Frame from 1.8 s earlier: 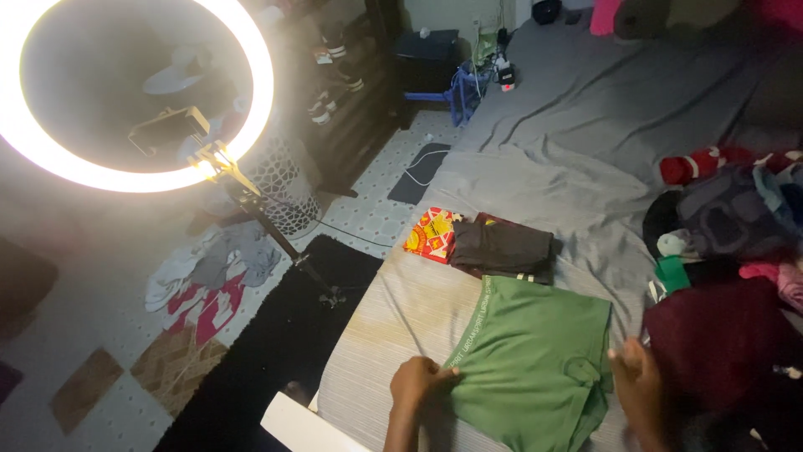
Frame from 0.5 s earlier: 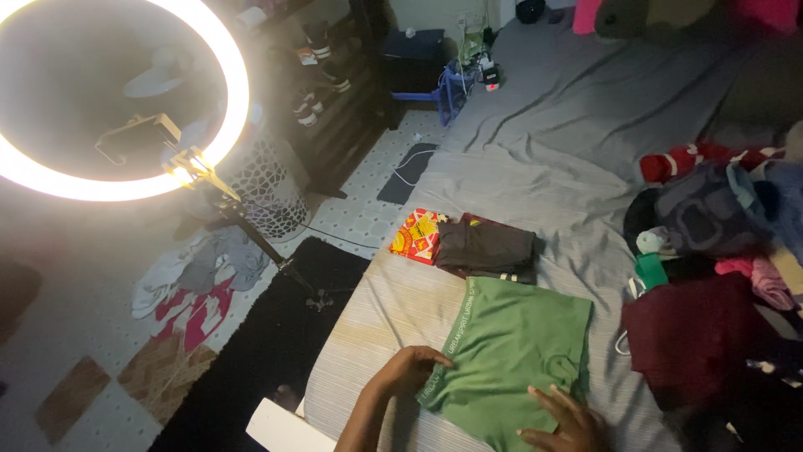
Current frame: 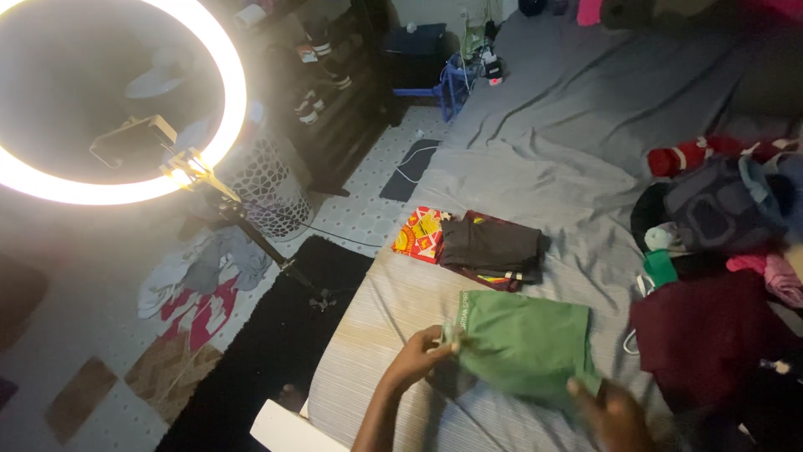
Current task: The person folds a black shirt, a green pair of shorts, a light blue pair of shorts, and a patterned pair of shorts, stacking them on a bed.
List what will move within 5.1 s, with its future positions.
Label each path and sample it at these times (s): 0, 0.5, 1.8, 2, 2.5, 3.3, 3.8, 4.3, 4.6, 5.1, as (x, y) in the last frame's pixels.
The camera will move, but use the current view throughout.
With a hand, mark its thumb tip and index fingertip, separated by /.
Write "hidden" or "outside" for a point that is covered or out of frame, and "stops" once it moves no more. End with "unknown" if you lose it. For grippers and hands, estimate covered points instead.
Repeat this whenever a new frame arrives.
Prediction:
left hand: (456, 348)/(456, 339) (468, 315)/(463, 314) (521, 335)/(512, 303) (509, 333)/(490, 299) (494, 338)/(484, 308) (474, 331)/(470, 314) (540, 337)/(528, 306) (467, 323)/(457, 295) (431, 310)/(414, 295) (435, 337)/(435, 304)
right hand: (571, 398)/(572, 395) (583, 324)/(581, 318) (501, 329)/(520, 298) (528, 336)/(556, 305) (509, 342)/(536, 305) (606, 332)/(620, 308) stops

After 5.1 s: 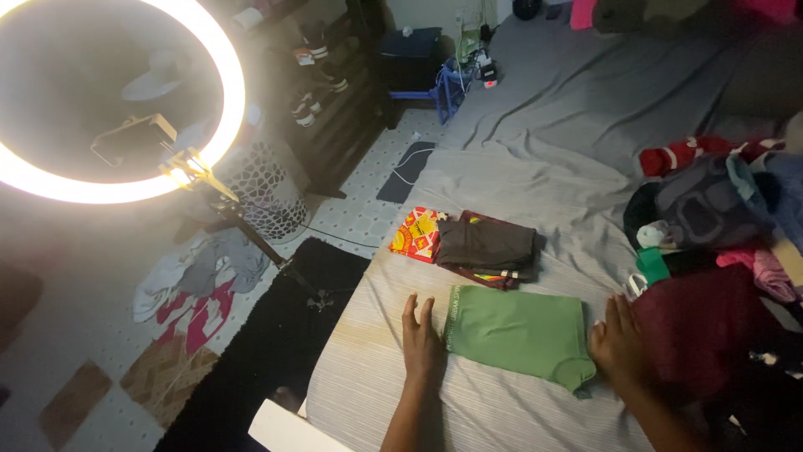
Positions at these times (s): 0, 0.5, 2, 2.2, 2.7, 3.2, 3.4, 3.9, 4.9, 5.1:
green shorts: (518, 333) (518, 333) (518, 333) (518, 333) (518, 333) (518, 333) (518, 333) (521, 335) (522, 336) (543, 330)
left hand: (430, 330)/(430, 298) (435, 329)/(427, 296) (438, 318)/(414, 293) (437, 319)/(423, 302) (470, 329)/(451, 299) (511, 338)/(501, 307) (523, 344)/(482, 302) (471, 327)/(435, 315) (485, 321)/(473, 305) (539, 335)/(530, 309)
right hand: (598, 322)/(612, 296) (600, 323)/(614, 297) (596, 324)/(610, 299) (597, 325)/(609, 300) (597, 318)/(610, 292) (483, 335)/(493, 307) (529, 334)/(553, 305) (584, 336)/(603, 318) (581, 349)/(586, 329) (582, 345)/(587, 330)

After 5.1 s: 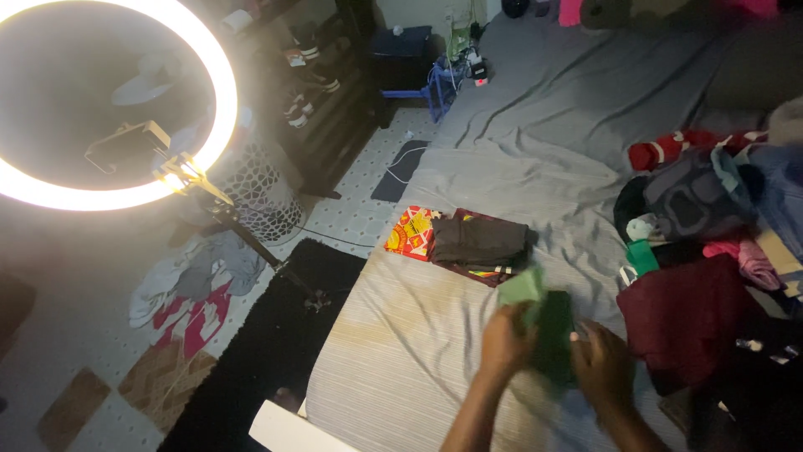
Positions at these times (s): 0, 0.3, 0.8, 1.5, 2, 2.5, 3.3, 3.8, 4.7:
green shorts: (537, 321) (539, 322) (538, 321) (528, 277) (409, 217) (401, 222) (408, 226) stops
light blue shorts: (730, 176) (730, 176) (730, 176) (730, 176) (730, 176) (730, 176) (730, 176) (702, 194) (572, 263)
dark gray patterned shorts: (693, 197) (693, 197) (693, 197) (693, 197) (693, 197) (693, 197) (693, 197) (661, 188) (559, 251)
left hand: (533, 326)/(524, 302) (548, 348)/(548, 325) (532, 349)/(507, 347) (472, 331)/(446, 309) (477, 332)/(450, 310) (476, 333)/(450, 310) (468, 329)/(444, 305) (465, 331)/(442, 307) (467, 336)/(446, 312)
right hand: (575, 335)/(580, 321) (567, 340)/(577, 330) (545, 359)/(556, 332) (545, 271)/(541, 267) (423, 198)/(426, 198) (410, 211)/(418, 194) (486, 245)/(488, 227) (643, 230)/(655, 231) (571, 276)/(574, 274)

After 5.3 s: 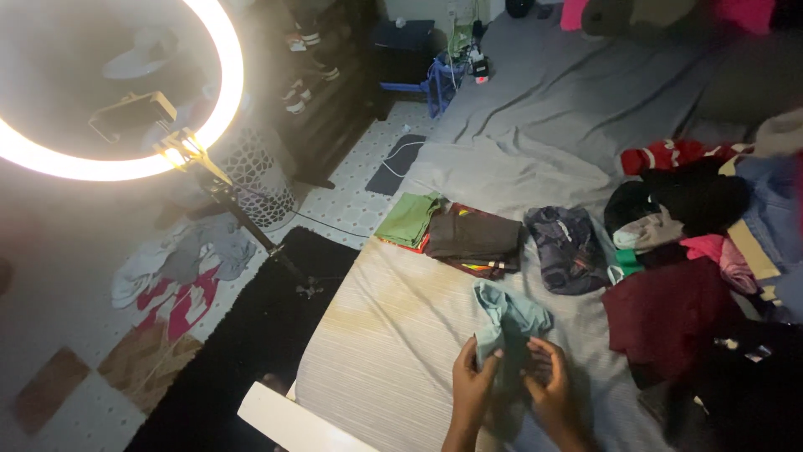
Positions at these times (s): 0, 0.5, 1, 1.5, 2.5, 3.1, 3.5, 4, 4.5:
light blue shorts: (507, 321) (511, 356) (524, 350) (492, 333) (500, 260) (509, 375) (511, 378) (508, 376) (508, 372)
left hand: (498, 354)/(495, 342) (506, 360)/(505, 329) (482, 323)/(466, 285) (490, 278)/(473, 269) (420, 297)/(419, 280) (454, 431)/(455, 422) (449, 328)/(435, 305) (441, 316)/(433, 312) (479, 334)/(474, 316)
right hand: (524, 372)/(531, 344) (527, 360)/(532, 346) (567, 337)/(573, 322) (532, 343)/(529, 307) (570, 307)/(571, 290) (572, 449)/(559, 437) (533, 313)/(528, 289) (520, 301)/(531, 305) (492, 323)/(491, 304)

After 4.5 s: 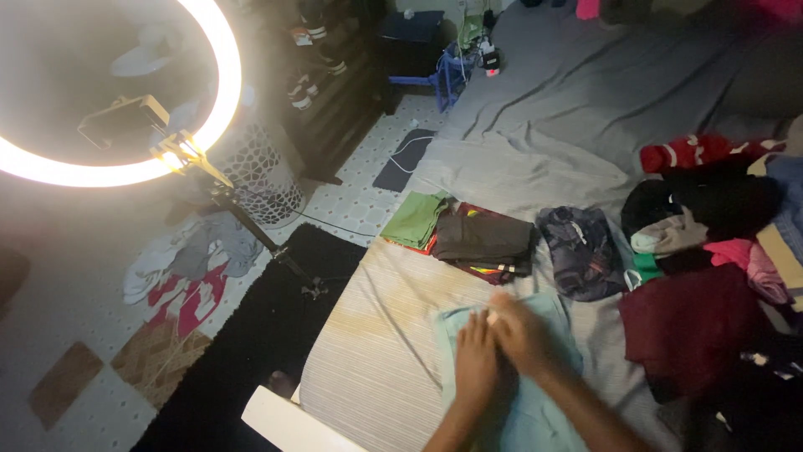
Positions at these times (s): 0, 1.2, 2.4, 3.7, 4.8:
light blue shorts: (517, 374) (517, 374) (508, 338) stops
left hand: (485, 333)/(480, 314) (449, 445)/(465, 411) (454, 335)/(447, 333) (495, 337)/(472, 305) (486, 342)/(468, 309)
right hand: (499, 322)/(497, 302) (590, 432)/(568, 404) (549, 325)/(557, 327) (520, 327)/(544, 292) (589, 326)/(610, 300)

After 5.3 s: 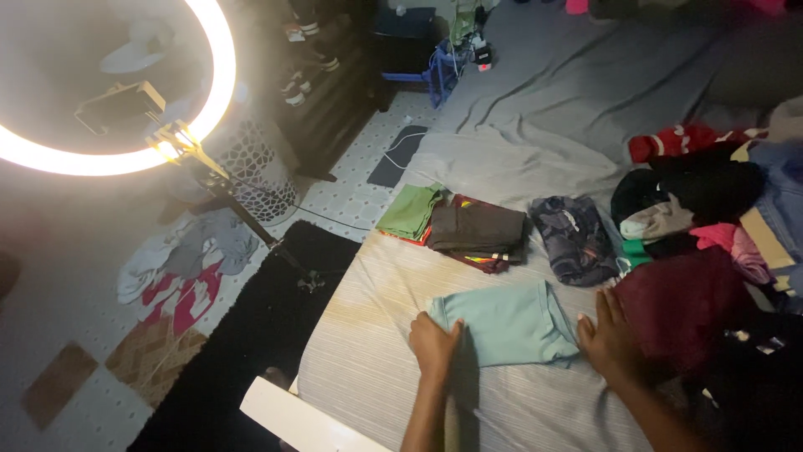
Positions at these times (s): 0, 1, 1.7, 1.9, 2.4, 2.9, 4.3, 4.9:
light blue shorts: (504, 324) (503, 315) (500, 319) (500, 302) (465, 227) (480, 225) stops
dark gray patterned shorts: (573, 240) (573, 240) (573, 240) (573, 240) (573, 240) (573, 240) (555, 284) (514, 334)
left hand: (454, 322)/(422, 315) (529, 317)/(509, 301) (488, 312)/(490, 309) (476, 293)/(486, 296) (467, 232)/(475, 226) (488, 238)/(491, 231) (518, 306)/(518, 303) (468, 351)/(450, 353)
right hand: (582, 317)/(601, 289) (582, 317)/(601, 289) (581, 316)/(600, 288) (581, 317)/(601, 287) (581, 317)/(600, 290) (580, 318)/(600, 289) (574, 330)/(593, 310) (551, 324)/(573, 305)

